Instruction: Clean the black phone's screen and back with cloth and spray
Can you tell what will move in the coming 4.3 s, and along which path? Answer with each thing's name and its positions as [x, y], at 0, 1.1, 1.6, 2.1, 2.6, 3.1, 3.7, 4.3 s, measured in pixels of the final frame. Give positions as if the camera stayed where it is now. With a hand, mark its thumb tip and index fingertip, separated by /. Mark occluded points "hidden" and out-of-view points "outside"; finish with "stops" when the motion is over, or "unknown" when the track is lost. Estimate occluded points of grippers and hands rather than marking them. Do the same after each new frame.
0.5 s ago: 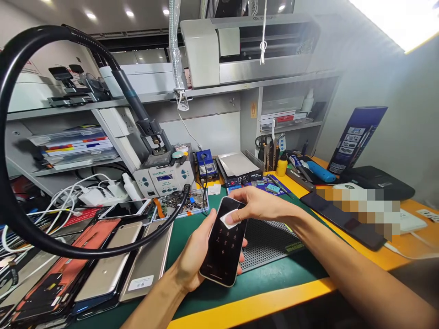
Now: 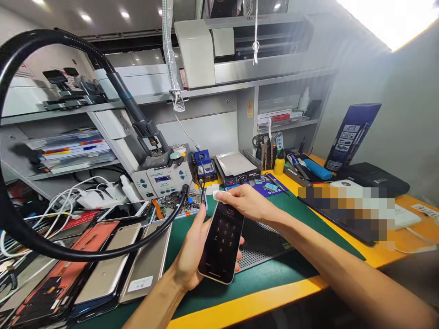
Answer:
black smartphone: [222, 241] [215, 232] [217, 232] [215, 225] [212, 224] [206, 220] [195, 216] [195, 216]
small white cleaning cloth: [218, 195] [229, 191] [231, 196] [217, 207] [219, 189] [218, 196] [211, 225] [207, 214]
left hand: [208, 206]/[235, 226] [197, 201]/[232, 217] [193, 201]/[235, 216] [190, 200]/[228, 200] [198, 203]/[226, 207] [193, 201]/[220, 203] [179, 200]/[200, 198] [181, 201]/[202, 197]
right hand: [216, 196]/[235, 208] [225, 192]/[233, 204] [222, 199]/[226, 206] [207, 222]/[215, 220] [211, 190]/[218, 207] [210, 199]/[220, 217] [203, 236]/[216, 249] [200, 219]/[215, 231]

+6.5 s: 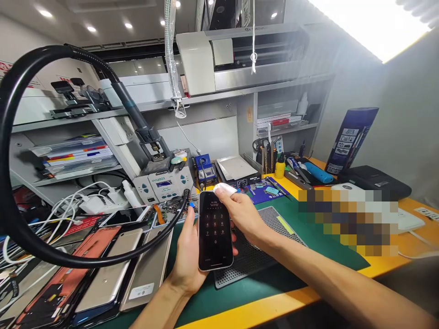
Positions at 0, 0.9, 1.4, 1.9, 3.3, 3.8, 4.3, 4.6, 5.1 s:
black smartphone: [215, 230] [213, 231] [216, 233] [211, 228] [202, 228] [208, 231] [208, 229] [213, 228] [236, 232]
small white cleaning cloth: [224, 189] [218, 192] [227, 192] [225, 195] [239, 205] [235, 210] [237, 213] [235, 208] [246, 181]
left hand: [198, 209]/[227, 216] [199, 208]/[230, 218] [200, 208]/[232, 217] [200, 208]/[225, 212] [190, 213]/[213, 209] [203, 217]/[224, 208] [194, 215]/[211, 206] [188, 222]/[210, 208] [213, 229]/[228, 217]
right hand: [214, 189]/[217, 214] [213, 198]/[214, 206] [220, 191]/[219, 206] [218, 200]/[219, 211] [243, 217]/[246, 221] [242, 221]/[243, 223] [243, 222]/[243, 222] [240, 213]/[238, 210] [247, 174]/[243, 182]

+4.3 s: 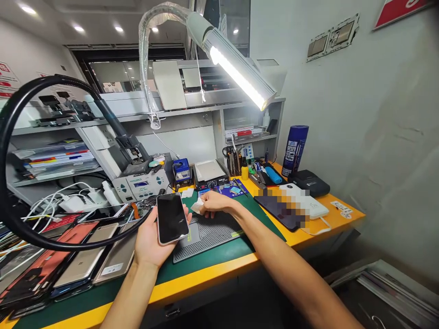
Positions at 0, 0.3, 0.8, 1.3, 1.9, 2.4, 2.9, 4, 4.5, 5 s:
black smartphone: [172, 218] [176, 218] [194, 220] [194, 228] stops
small white cleaning cloth: [198, 207] [198, 203] [208, 181] [206, 183] [196, 195] [191, 196] [188, 197] [182, 196] [184, 197] [185, 200]
left hand: [159, 207]/[176, 200] [153, 211]/[175, 202] [171, 216]/[190, 209] [175, 228]/[201, 239] [185, 197]/[187, 192] [189, 198]/[191, 201] [186, 198]/[189, 195] [183, 196]/[181, 185] [183, 197]/[187, 194] [183, 200]/[187, 191]
right hand: [203, 214]/[202, 213] [202, 207]/[200, 204] [209, 175]/[206, 181] [205, 180]/[204, 183] [196, 191]/[195, 192] [191, 190]/[192, 194] [189, 194]/[190, 193] [183, 199]/[185, 202] [187, 197]/[190, 193] [187, 200]/[192, 198]

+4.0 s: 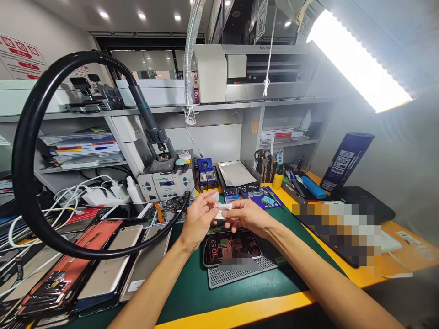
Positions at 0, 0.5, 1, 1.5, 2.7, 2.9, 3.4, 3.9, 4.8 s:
small white cleaning cloth: [220, 208] [221, 209] [223, 212] [222, 210] [219, 212] [218, 209] [222, 210] [224, 208] [229, 203]
left hand: [222, 209]/[216, 192] [221, 209]/[222, 205] [221, 213]/[222, 200] [222, 212]/[221, 197] [216, 201]/[221, 207] [224, 209]/[221, 217] [223, 208]/[221, 215] [227, 209]/[227, 212] [225, 205]/[225, 209]
right hand: [224, 213]/[223, 215] [227, 210]/[227, 203] [227, 215]/[230, 210] [223, 214]/[222, 213] [224, 210]/[225, 214] [224, 210]/[225, 211] [223, 210]/[224, 216] [223, 208]/[226, 215] [229, 203]/[227, 211]

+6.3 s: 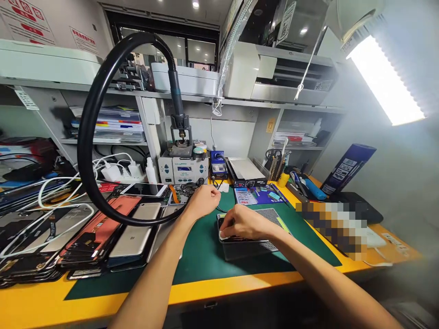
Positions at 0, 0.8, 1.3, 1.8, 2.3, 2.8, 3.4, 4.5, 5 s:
small white cleaning cloth: [222, 235] [251, 218] [253, 222] [221, 221] [267, 224] [265, 226] [263, 229] [229, 236] [268, 232]
left hand: [222, 196]/[220, 201] [223, 208]/[218, 212] [220, 210]/[216, 216] [218, 211]/[221, 214] stops
right hand: [225, 234]/[224, 236] [253, 217]/[252, 220] [253, 221]/[254, 226] [227, 221]/[224, 226] [272, 221]/[271, 225] [222, 237]/[220, 241] [266, 228]/[265, 233] [235, 237]/[233, 242] [270, 230]/[268, 236]

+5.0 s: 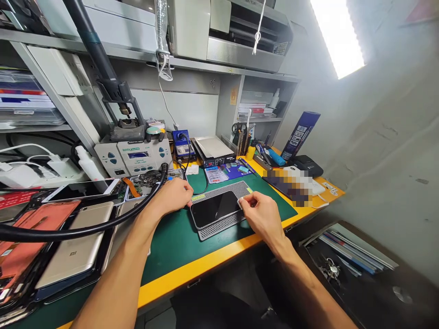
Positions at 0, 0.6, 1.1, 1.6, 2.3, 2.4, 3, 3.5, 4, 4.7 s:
small white cleaning cloth: [240, 203] [227, 211] [208, 220] [240, 206] [180, 245] [177, 248] [219, 214] [241, 206] [231, 180] [238, 199]
right hand: [241, 201]/[240, 207] [230, 210]/[230, 215] [215, 217]/[214, 225] [242, 204]/[243, 211] [189, 241]/[189, 253] [184, 247]/[184, 257] [224, 212]/[224, 219] [242, 203]/[240, 206] [232, 179]/[230, 182] [247, 202]/[235, 204]

